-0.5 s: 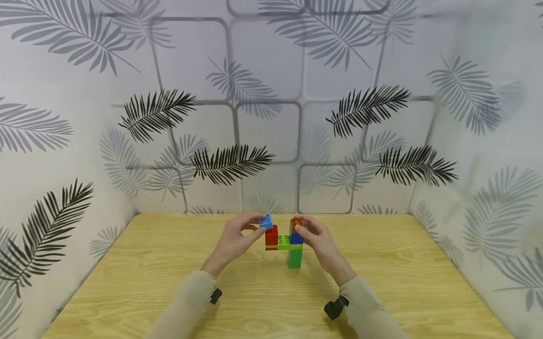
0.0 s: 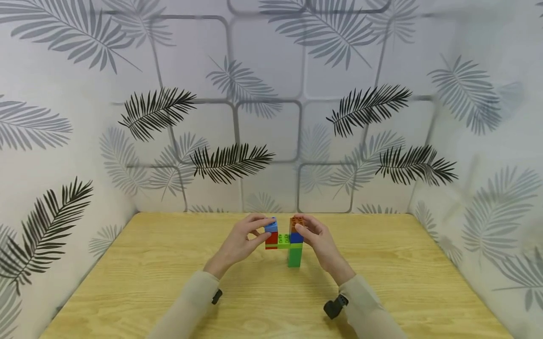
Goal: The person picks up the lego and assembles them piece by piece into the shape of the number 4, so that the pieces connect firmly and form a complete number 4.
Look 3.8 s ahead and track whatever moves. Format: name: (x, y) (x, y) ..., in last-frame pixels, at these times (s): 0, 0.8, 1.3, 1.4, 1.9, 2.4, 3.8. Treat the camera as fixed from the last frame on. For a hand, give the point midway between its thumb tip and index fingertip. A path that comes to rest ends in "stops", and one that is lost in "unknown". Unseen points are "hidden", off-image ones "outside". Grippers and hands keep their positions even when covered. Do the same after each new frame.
left hand: (274, 223) (275, 227) (271, 221) (270, 219) (264, 217) (266, 232) (267, 235)
right hand: (295, 216) (295, 216) (293, 221) (293, 221) (289, 220) (289, 233) (290, 235)

